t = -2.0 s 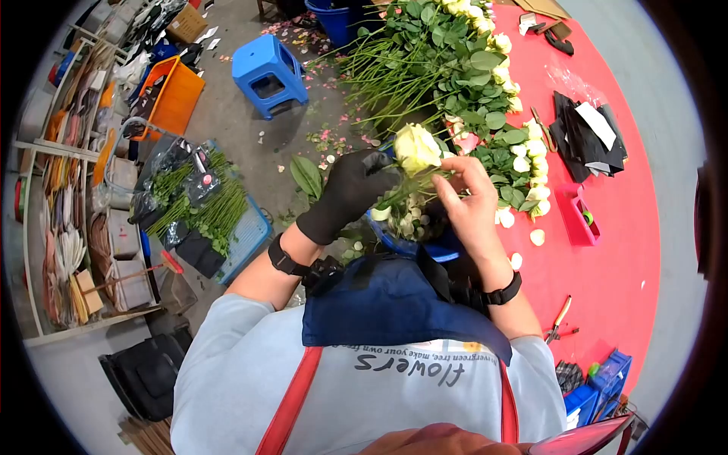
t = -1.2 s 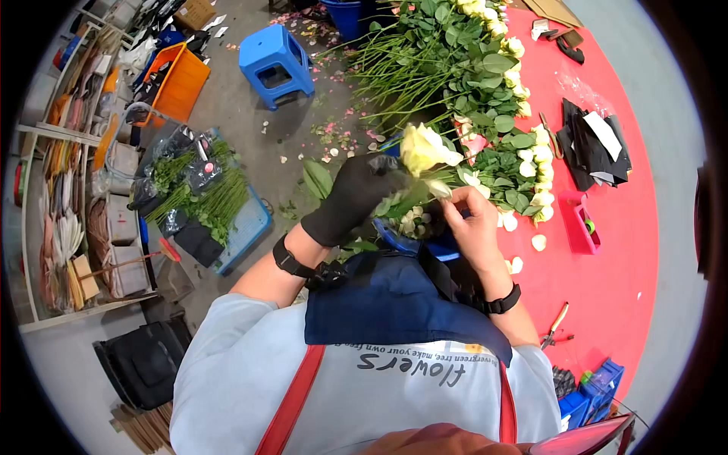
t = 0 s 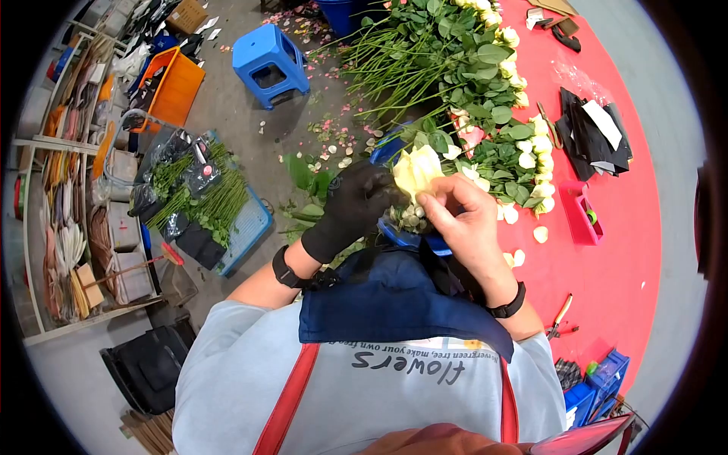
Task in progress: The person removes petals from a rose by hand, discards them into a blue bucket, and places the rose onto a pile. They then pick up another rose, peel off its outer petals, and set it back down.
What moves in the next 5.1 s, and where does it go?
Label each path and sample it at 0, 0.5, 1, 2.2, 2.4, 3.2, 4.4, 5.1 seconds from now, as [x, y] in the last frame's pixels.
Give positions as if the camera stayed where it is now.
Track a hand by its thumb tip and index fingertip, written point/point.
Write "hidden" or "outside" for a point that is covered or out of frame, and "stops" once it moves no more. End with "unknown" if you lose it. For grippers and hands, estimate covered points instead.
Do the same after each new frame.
pale yellow rose: [416, 171] [405, 159] [418, 180] [420, 174] [418, 171] [409, 170] [415, 173] [415, 175]
right hand: [423, 198]/[429, 196] [436, 214]/[437, 207] [445, 197]/[447, 194] [444, 198]/[451, 192] [437, 190]/[444, 182] [437, 217]/[444, 206] [431, 194]/[442, 186] [428, 208]/[434, 201]

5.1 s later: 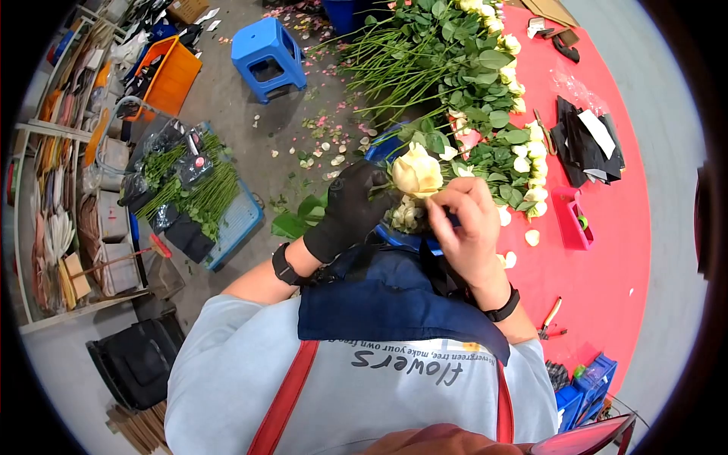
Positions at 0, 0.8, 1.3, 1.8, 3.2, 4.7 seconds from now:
pale yellow rose: [416, 172] [439, 156] [516, 47] [502, 36] hidden hidden
pale yellow rose: hidden hidden hidden hidden [534, 167] [505, 143]
left hand: [393, 196]/[383, 178] [424, 179]/[425, 163] [508, 60]/[497, 48] [492, 61]/[480, 46] [519, 179]/[523, 158] [492, 167]/[497, 161]
right hand: [431, 203]/[438, 196] [480, 199]/[482, 195] [515, 226]/[514, 227] [522, 214]/[517, 211] [513, 198]/[510, 185] [534, 175]/[533, 175]

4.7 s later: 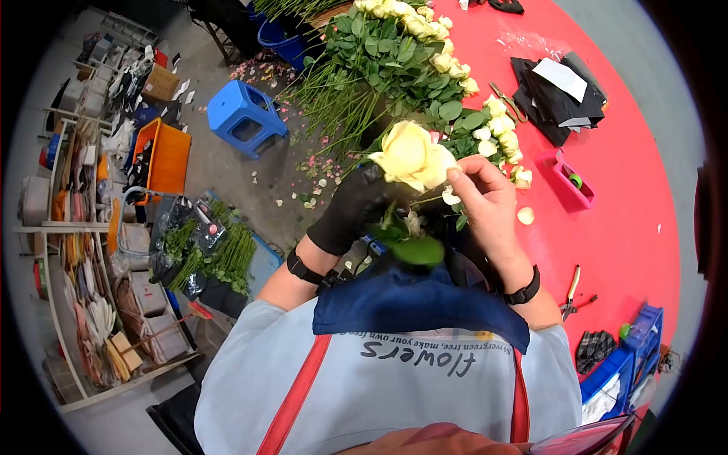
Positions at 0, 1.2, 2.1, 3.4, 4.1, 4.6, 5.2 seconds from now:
pale yellow rose: [409, 155] [411, 169] [407, 170] [402, 174] [386, 165] [405, 172] [402, 169]
left hand: [397, 186]/[411, 174] [393, 200]/[398, 182] [389, 198]/[394, 185] [384, 196]/[396, 183] [376, 195]/[382, 176] [387, 198]/[393, 184] [382, 197]/[388, 185]
right hand: [448, 175]/[449, 174] [415, 207]/[423, 200] [411, 205]/[428, 200] [421, 199]/[429, 188] [442, 200]/[439, 189] [421, 184]/[424, 177] [409, 204]/[418, 193]

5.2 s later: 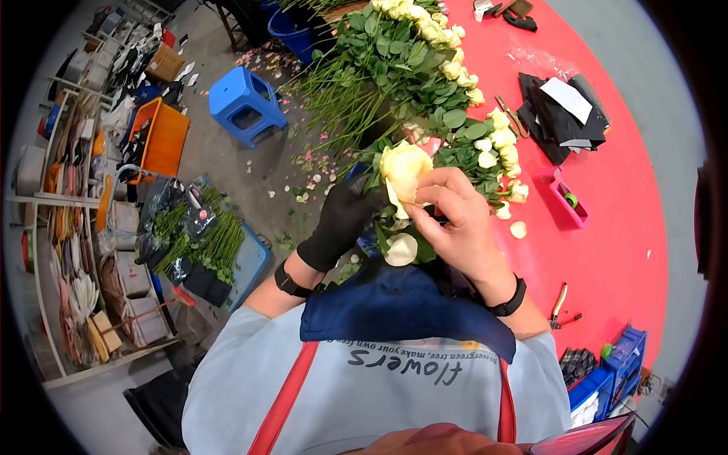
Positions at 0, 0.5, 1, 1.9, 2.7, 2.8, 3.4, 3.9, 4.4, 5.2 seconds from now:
pale yellow rose: [405, 172] [407, 173] [416, 178] [412, 176] [395, 169] [400, 175] [399, 180] [403, 187] [395, 181] [417, 195]
left hand: [383, 197]/[389, 186] [384, 196]/[398, 190] [397, 204]/[402, 196] [384, 198]/[394, 197] [368, 190]/[381, 191] [375, 196]/[389, 197] [383, 219]/[384, 208] [389, 219]/[391, 205] [380, 213]/[381, 199] [377, 204]/[386, 198]
right hand: [411, 207]/[421, 197] [427, 216]/[433, 205] [420, 209]/[428, 199] [436, 206]/[435, 194] [424, 227]/[430, 202] [415, 214]/[419, 192] [420, 205]/[426, 190] [417, 204]/[423, 191] [407, 226]/[406, 218] [403, 217]/[414, 172]

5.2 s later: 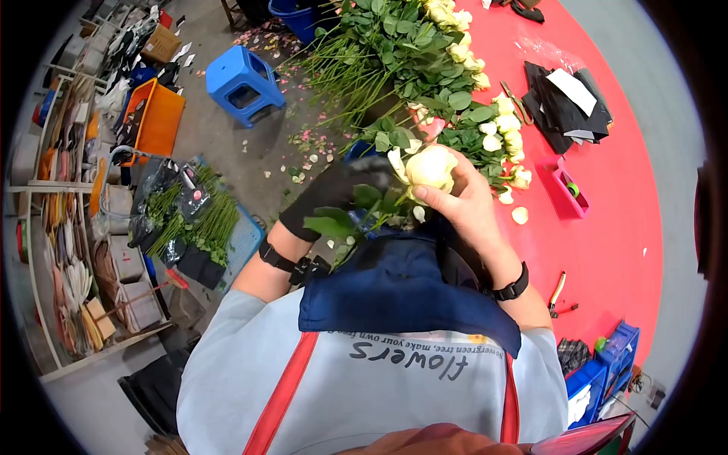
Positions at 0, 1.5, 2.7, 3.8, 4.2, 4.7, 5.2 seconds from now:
pale yellow rose: [429, 169] [408, 186] [348, 189] [333, 200] [332, 204] [342, 201] [428, 107]
left hand: [387, 177]/[395, 172] [382, 206]/[375, 201] [329, 220]/[328, 217] [314, 225]/[320, 213] [319, 224]/[322, 203] [312, 209]/[312, 192] [404, 124]/[402, 107]
right hand: [415, 191]/[426, 146] [423, 184]/[423, 185] [366, 203]/[370, 198] [345, 215]/[343, 205] [347, 221]/[344, 214] [368, 202]/[366, 193] [462, 214]/[463, 208]

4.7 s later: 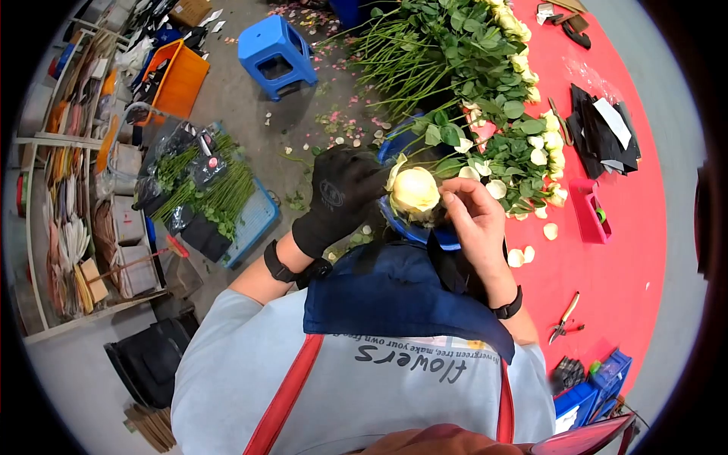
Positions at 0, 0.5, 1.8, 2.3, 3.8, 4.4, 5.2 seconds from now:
pale yellow rose: [414, 191] [509, 112] hidden hidden hidden hidden hidden
pale yellow rose: [556, 196] [556, 196] [557, 179] [526, 149] [441, 149] [468, 154] [497, 189]
left hand: [377, 194]/[384, 175] [485, 124]/[485, 106] [525, 175]/[527, 167] [512, 165]/[512, 163] [420, 173]/[423, 168] [449, 184]/[449, 170] [485, 215]/[479, 211]
right hand: [446, 197]/[445, 187] [513, 222]/[513, 217] [541, 185]/[533, 191] [540, 188]/[556, 175] [460, 175]/[470, 170] [503, 184]/[506, 173] [512, 221]/[517, 215]

